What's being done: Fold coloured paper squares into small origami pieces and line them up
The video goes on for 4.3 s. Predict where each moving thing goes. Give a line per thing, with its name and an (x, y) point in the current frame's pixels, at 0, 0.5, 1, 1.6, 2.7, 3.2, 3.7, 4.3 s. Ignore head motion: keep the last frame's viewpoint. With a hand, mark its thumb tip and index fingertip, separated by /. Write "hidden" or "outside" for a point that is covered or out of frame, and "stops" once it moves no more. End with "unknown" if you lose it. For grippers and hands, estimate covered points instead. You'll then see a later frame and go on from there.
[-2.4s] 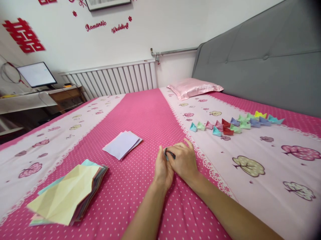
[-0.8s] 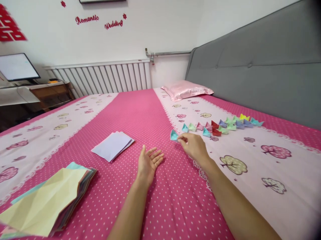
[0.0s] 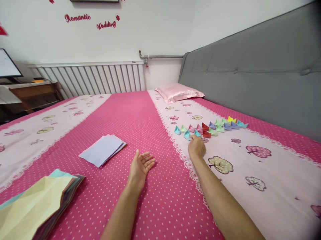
left hand: (140, 150)/(150, 153) (140, 151)/(150, 153) (140, 151)/(150, 153) (140, 151)/(150, 153) (109, 159)/(105, 155) (107, 159)/(105, 156) (113, 159)/(102, 155) (111, 157)/(104, 155)
right hand: (193, 140)/(190, 137) (190, 138)/(195, 133) (190, 139)/(189, 136) (195, 139)/(192, 136) (179, 137)/(181, 130) stops

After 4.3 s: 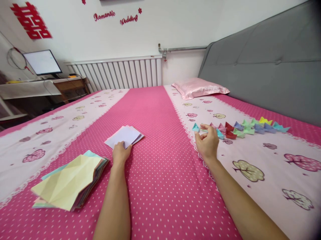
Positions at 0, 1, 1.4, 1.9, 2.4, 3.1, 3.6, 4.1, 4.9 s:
lavender paper square: (123, 137) (119, 135) (173, 137) (177, 150) (179, 150) (176, 153) (177, 150) (179, 152) (176, 151)
left hand: (130, 144)/(124, 142) (126, 138)/(125, 135) (170, 149)/(172, 143) (182, 164)/(183, 156) (174, 158)/(173, 146) (161, 149)/(156, 142) (187, 160)/(189, 148) (175, 152)/(170, 143) (167, 150)/(162, 142)
right hand: (198, 132)/(201, 126) (198, 133)/(201, 126) (200, 131)/(202, 125) (180, 136)/(179, 130) (167, 151)/(168, 142) (184, 146)/(187, 138) (186, 146)/(187, 138) (185, 145)/(188, 138) (169, 151)/(171, 142)

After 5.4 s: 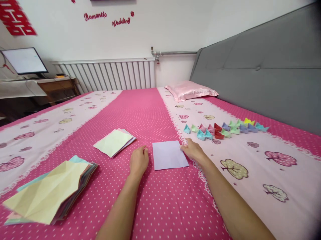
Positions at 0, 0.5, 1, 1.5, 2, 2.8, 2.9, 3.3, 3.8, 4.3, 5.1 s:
lavender paper square: (170, 155) (166, 148) (165, 144) (162, 146) (162, 144) (167, 152) (168, 156) (169, 168) (177, 155) (177, 132) (155, 156)
left hand: (147, 149)/(147, 146) (161, 154)/(153, 139) (162, 153)/(158, 140) (158, 149)/(153, 139) (155, 147)/(155, 144) (159, 149)/(158, 149) (164, 153)/(163, 152) (169, 156)/(168, 166) (169, 157)/(169, 167) (156, 145)/(163, 151) (150, 145)/(159, 142)
right hand: (181, 145)/(186, 138) (176, 149)/(173, 132) (174, 144)/(171, 132) (171, 150)/(168, 137) (170, 144)/(169, 141) (173, 138)/(173, 141) (173, 139)/(173, 142) (169, 143)/(172, 148) (180, 134)/(181, 139) (185, 132)/(182, 128) (160, 154)/(154, 152)

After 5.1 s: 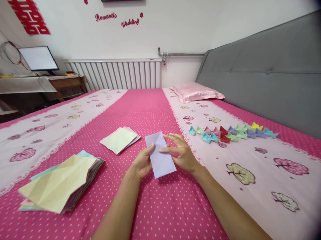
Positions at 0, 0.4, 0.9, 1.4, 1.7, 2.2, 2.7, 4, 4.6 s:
lavender paper square: (160, 155) (160, 144) (163, 142) (172, 158) (172, 157) (167, 155) (167, 155) (172, 149) (168, 145)
left hand: (156, 144)/(164, 142) (154, 142)/(165, 141) (164, 146)/(170, 145) (173, 159)/(177, 164) (173, 157)/(174, 160) (161, 146)/(162, 157) (157, 146)/(160, 158) (162, 145)/(178, 152) (156, 141)/(170, 145)
right hand: (166, 153)/(160, 151) (165, 151)/(163, 151) (164, 148)/(165, 146) (166, 148)/(166, 142) (171, 141)/(174, 150) (173, 142)/(172, 149) (173, 142)/(172, 150) (168, 148)/(170, 133) (164, 153)/(160, 143)

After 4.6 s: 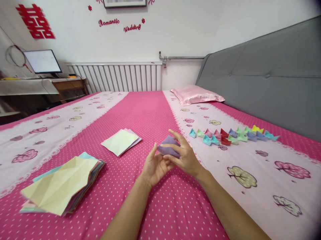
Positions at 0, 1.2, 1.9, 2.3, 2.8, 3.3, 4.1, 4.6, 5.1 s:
lavender paper square: (170, 147) (159, 146) (159, 145) (160, 145) (160, 145) (160, 146) (163, 148) (161, 148) (161, 145)
left hand: (157, 143)/(172, 147) (160, 146)/(159, 139) (167, 152)/(166, 139) (166, 153)/(163, 139) (164, 150)/(161, 139) (163, 149)/(161, 140) (166, 151)/(164, 146) (170, 156)/(170, 151) (170, 152)/(169, 149)
right hand: (166, 155)/(162, 145) (175, 151)/(168, 148) (170, 150)/(168, 148) (174, 151)/(168, 145) (177, 148)/(170, 142) (181, 138)/(178, 135) (174, 150)/(171, 145) (174, 149)/(172, 141) (169, 149)/(167, 148)

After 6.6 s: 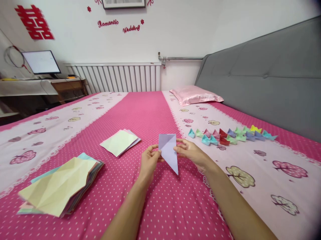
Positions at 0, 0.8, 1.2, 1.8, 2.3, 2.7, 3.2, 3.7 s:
lavender paper square: (169, 151) (173, 156) (175, 154) (175, 156) (170, 151) (155, 167) (138, 207) (139, 203)
left hand: (163, 150)/(161, 146) (166, 154)/(168, 150) (170, 152)/(168, 145) (170, 151)/(171, 154) (164, 148)/(165, 149) (153, 166)/(153, 167) (138, 207)/(137, 211) (136, 203)/(136, 205)
right hand: (174, 148)/(173, 140) (179, 136)/(175, 139) (173, 147)/(174, 139) (174, 143)/(174, 147) (186, 133)/(184, 137) (177, 156)/(170, 159) (198, 229)/(195, 204) (202, 237)/(199, 208)

